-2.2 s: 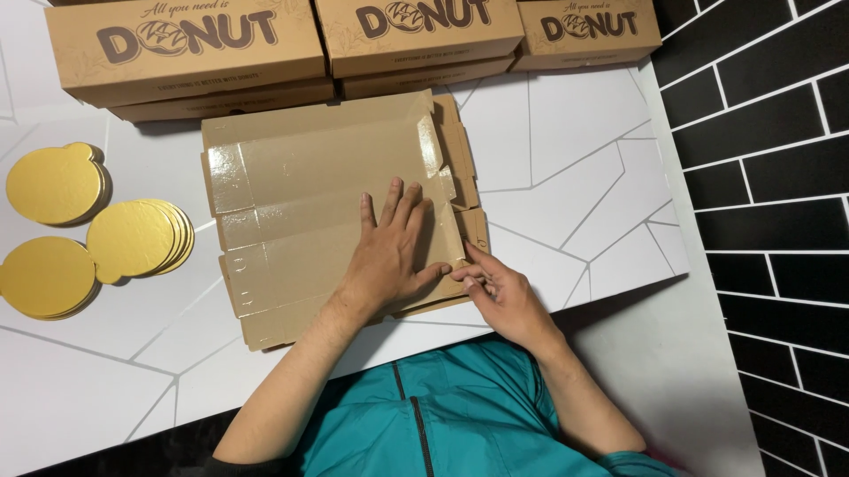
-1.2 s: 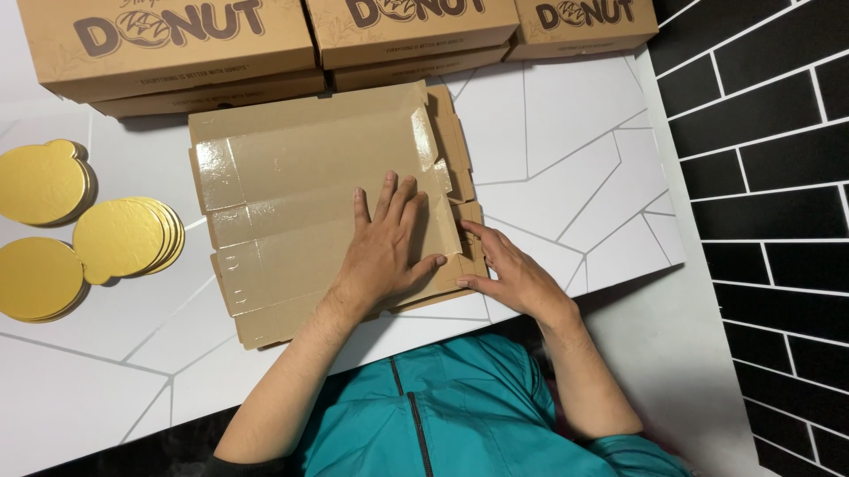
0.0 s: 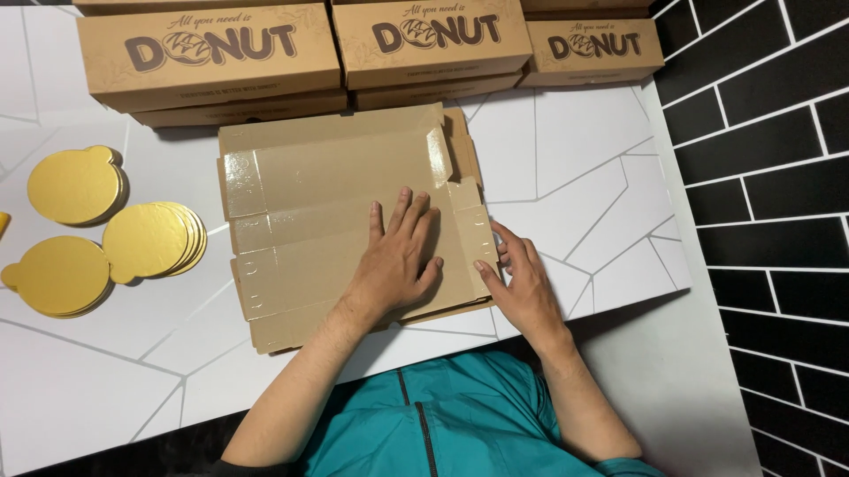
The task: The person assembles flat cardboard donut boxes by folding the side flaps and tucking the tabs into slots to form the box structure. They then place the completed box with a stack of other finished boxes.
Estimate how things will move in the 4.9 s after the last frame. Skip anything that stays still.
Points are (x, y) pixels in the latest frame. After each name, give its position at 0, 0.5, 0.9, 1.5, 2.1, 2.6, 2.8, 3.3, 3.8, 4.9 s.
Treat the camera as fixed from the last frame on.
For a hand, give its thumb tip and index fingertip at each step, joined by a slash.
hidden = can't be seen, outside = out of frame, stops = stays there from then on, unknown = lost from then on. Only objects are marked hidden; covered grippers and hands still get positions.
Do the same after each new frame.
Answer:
left hand: (440, 264)/(435, 213) (403, 248)/(406, 193) (241, 158)/(208, 133) (252, 172)/(237, 123) (269, 178)/(264, 136) (268, 191)/(260, 150) (261, 190)/(250, 158) (262, 188)/(223, 164) (258, 195)/(217, 160) (272, 198)/(260, 158)
right hand: (480, 264)/(498, 226) (411, 254)/(414, 215) (327, 226)/(322, 178) (278, 181)/(267, 137) (278, 180)/(266, 135) (279, 181)/(267, 135) (279, 182)/(272, 131) (281, 183)/(250, 151) (283, 181)/(266, 161) (298, 167)/(277, 159)

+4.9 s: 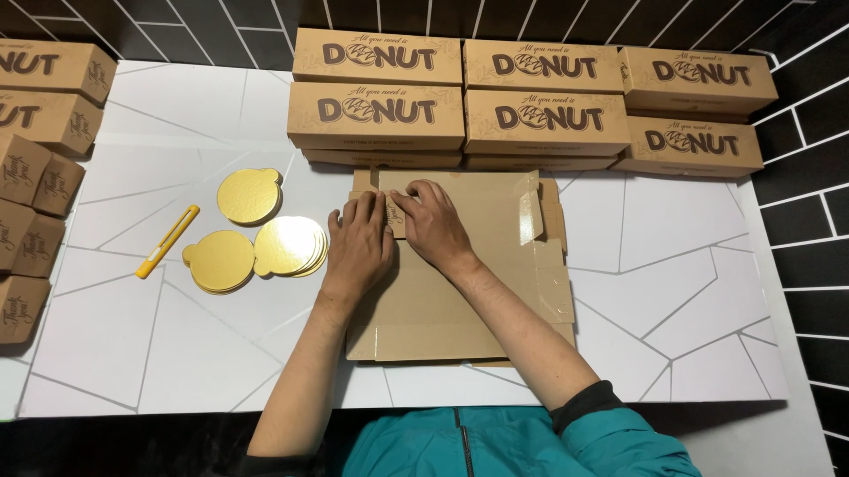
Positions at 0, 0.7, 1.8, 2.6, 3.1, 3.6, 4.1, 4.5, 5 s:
left hand: (386, 229)/(382, 196) (374, 262)/(372, 238) (384, 267)/(357, 240) (400, 285)/(376, 243) (399, 285)/(386, 244) (401, 286)/(381, 255) (390, 299)/(376, 274) (391, 295)/(352, 266) (377, 299)/(343, 278)
right hand: (411, 207)/(394, 199) (416, 210)/(403, 181) (382, 241)/(378, 220) (404, 279)/(390, 249) (415, 272)/(395, 243) (413, 271)/(393, 244) (412, 270)/(394, 243) (416, 268)/(394, 247) (407, 275)/(376, 253)

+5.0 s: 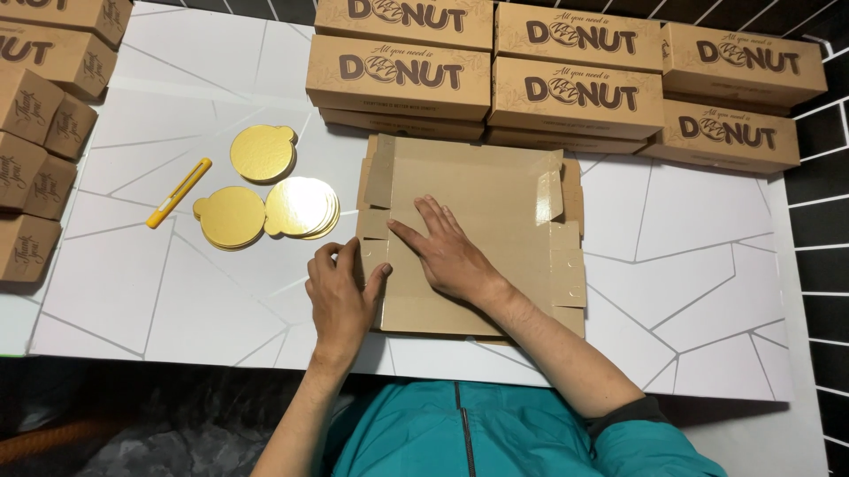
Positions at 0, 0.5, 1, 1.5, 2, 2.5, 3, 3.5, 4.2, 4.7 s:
left hand: (387, 267)/(354, 244) (388, 264)/(362, 234) (425, 285)/(408, 249) (427, 290)/(415, 256) (411, 273)/(391, 240) (407, 315)/(391, 282) (399, 311)/(390, 301) (388, 283)/(357, 256) (380, 327)/(348, 312) (392, 334)/(365, 305)
right hand: (419, 245)/(389, 221) (407, 264)/(398, 244) (416, 265)/(405, 239) (431, 255)/(407, 237) (425, 258)/(407, 243) (423, 255)/(406, 242) (423, 258)/(405, 242) (419, 263)/(407, 247) (410, 284)/(393, 261) (403, 316)/(389, 297)

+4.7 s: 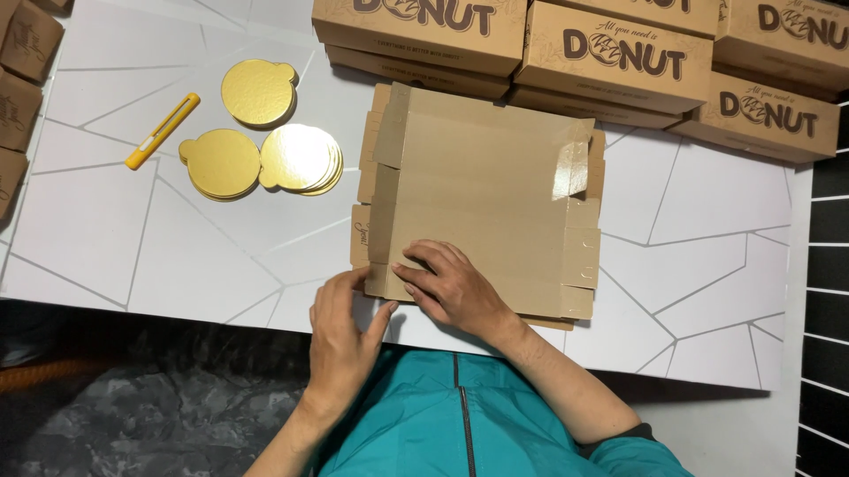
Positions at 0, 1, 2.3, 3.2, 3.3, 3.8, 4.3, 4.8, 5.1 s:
flat cardboard donut box blank: (480, 199) (481, 203) (490, 205) (503, 215) (494, 213) (472, 208) stops
left hand: (395, 305)/(367, 272) (417, 312)/(405, 280) (373, 301)/(377, 272) (463, 238)/(461, 217) (487, 219)/(478, 186) (552, 160)/(547, 123) (553, 161)/(553, 132) (550, 163)/(578, 118) (571, 140)/(560, 141)
right hand: (407, 286)/(394, 266) (411, 286)/(407, 270) (428, 270)/(412, 246) (510, 230)/(507, 198) (549, 208)/(551, 173) (580, 144)/(586, 126) (579, 123)/(583, 116) (589, 145)/(590, 132) (584, 151)/(588, 135)

